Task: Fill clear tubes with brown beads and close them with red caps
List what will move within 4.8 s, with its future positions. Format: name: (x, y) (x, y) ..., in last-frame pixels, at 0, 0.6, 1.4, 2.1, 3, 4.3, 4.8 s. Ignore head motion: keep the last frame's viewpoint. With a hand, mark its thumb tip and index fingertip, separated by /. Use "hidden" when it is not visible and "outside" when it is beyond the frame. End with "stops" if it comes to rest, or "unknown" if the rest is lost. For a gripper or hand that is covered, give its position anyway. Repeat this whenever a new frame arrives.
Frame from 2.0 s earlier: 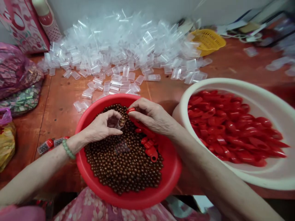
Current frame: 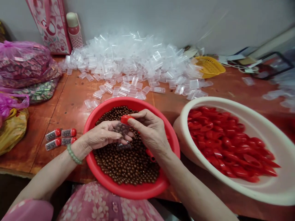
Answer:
clear plastic tube: (122, 129) (119, 126) (113, 125) (106, 137) hidden (43, 139) (43, 139)
red plastic cap: (126, 119) (120, 115) (116, 115) (107, 129) hidden (49, 139) (49, 139)
clear plastic tube: (124, 147) (124, 147) (124, 147) hidden (126, 146) (115, 153) (128, 148)
left hand: (126, 136)/(132, 131) (123, 123)/(125, 126) (114, 118)/(119, 124) (113, 125)/(115, 131) (56, 130)/(55, 121) (114, 128)/(118, 125) (120, 148)/(121, 145)
right hand: (128, 119)/(131, 118) (122, 114)/(125, 115) (108, 130)/(113, 111) (108, 140)/(106, 125) (127, 149)/(123, 144) (117, 152)/(113, 150) (130, 154)/(128, 148)

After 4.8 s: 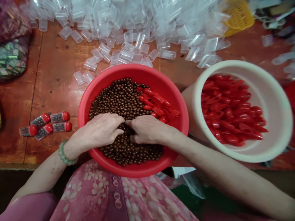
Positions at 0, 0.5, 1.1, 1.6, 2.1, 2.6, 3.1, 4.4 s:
clear plastic tube: (128, 128) (132, 135) hidden hidden (112, 126) (119, 116) (109, 111) (111, 110)
red plastic cap: hidden hidden hidden hidden hidden hidden (141, 89) (124, 97)
left hand: (122, 131)/(123, 128) (127, 137)/(125, 130) (114, 120)/(119, 118) (109, 112)/(116, 108) (110, 119)/(109, 99) (121, 123)/(120, 124) (116, 113)/(118, 110) (123, 116)/(123, 110)
right hand: (132, 135)/(128, 128) (125, 133)/(131, 135) (128, 123)/(123, 122) (119, 138)/(111, 134) (114, 131)/(103, 124) (120, 126)/(111, 109) (139, 94)/(137, 94) (136, 97)/(129, 94)

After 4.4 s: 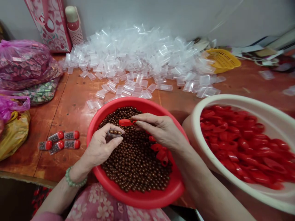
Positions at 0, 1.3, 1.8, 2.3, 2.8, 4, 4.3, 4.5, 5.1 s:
clear plastic tube: (114, 133) (110, 130) (108, 129) (109, 132) (109, 136) (112, 134) (113, 135) (113, 133) (112, 131)
red plastic cap: (126, 123) (134, 126) (128, 128) (122, 134) (126, 119) (124, 127) (115, 128) (119, 127) (123, 128)
left hand: (124, 139)/(124, 134) (117, 132)/(118, 124) (118, 133)/(117, 128) (121, 138)/(118, 132) (107, 124)/(120, 129) (121, 139)/(122, 136) (122, 140)/(123, 137) (120, 139)/(122, 138) (120, 137)/(121, 132)
right hand: (135, 124)/(129, 121) (134, 127)/(130, 123) (134, 127)/(131, 120) (124, 138)/(116, 132) (125, 121)/(126, 116) (126, 128)/(122, 125) (117, 129)/(111, 126) (122, 129)/(116, 126) (128, 129)/(122, 125)

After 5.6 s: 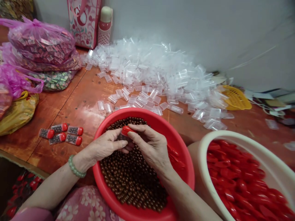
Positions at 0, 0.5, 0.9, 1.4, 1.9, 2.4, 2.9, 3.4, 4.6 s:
clear plastic tube: (124, 137) (123, 137) (122, 145) (96, 134) (75, 125) (58, 117) stops
red plastic cap: (127, 131) (125, 130) (127, 134) (101, 126) (81, 119) (64, 114) stops
clear plastic tube: (101, 106) (101, 106) (101, 106) (101, 106) (101, 106) (114, 113) (137, 126) (134, 118) hidden
clear plastic tube: (108, 108) (108, 108) (108, 108) (108, 108) (108, 108) hidden hidden hidden (143, 144)
left hand: (135, 145)/(137, 138) (132, 140)/(131, 138) (124, 126)/(131, 141) (112, 133)/(115, 137) (78, 113)/(78, 106) (109, 109)/(110, 107) (145, 130)/(150, 122) (142, 122)/(140, 120) (122, 134)/(123, 135)
right hand: (128, 133)/(127, 127) (114, 145)/(122, 125) (115, 145)/(119, 128) (113, 144)/(105, 133) (143, 129)/(139, 127) (170, 127)/(166, 126) (142, 121)/(141, 120) (109, 151)/(110, 142) (139, 143)/(134, 136)

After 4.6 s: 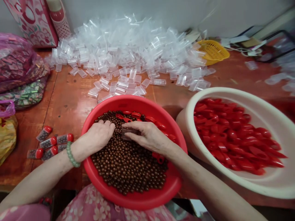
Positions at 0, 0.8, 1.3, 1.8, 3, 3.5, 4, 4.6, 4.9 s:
clear plastic tube: hidden hidden hidden hidden (110, 130) (104, 125) (107, 128) (103, 128) (103, 128)
red plastic cap: hidden hidden hidden hidden (120, 116) (124, 131) (123, 127) (120, 110) (109, 114)
left hand: (109, 131)/(111, 130) (109, 133)/(111, 139) (105, 154)/(110, 158) unknown
right hand: (126, 134)/(120, 128) (126, 136)/(122, 136) (133, 157)/(124, 157) (128, 146)/(124, 145) (125, 119)/(122, 117) (120, 136)/(118, 132) (121, 132)/(124, 125) (120, 114)/(129, 110) (108, 117)/(116, 112)

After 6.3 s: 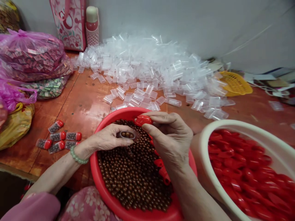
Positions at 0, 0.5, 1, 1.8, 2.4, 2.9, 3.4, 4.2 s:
clear plastic tube: (126, 135) (124, 128) (123, 130) (120, 131) (115, 131) (116, 132) (115, 134) (62, 132)
red plastic cap: (143, 120) (141, 121) (132, 124) (123, 122) (119, 122) (119, 122) (116, 125) (65, 127)
left hand: (137, 143)/(141, 140) (135, 139)/(134, 137) (138, 142)/(138, 137) (131, 134)/(128, 143) (117, 110)/(123, 136) (114, 108)/(128, 128) (116, 117)/(116, 128) (60, 124)/(69, 125)
right hand: (143, 124)/(153, 122) (140, 128)/(149, 123) (132, 130)/(139, 127) (127, 126)/(128, 123) (109, 143)/(115, 116) (110, 137)/(114, 117) (110, 138)/(110, 121) (136, 139)/(132, 131)

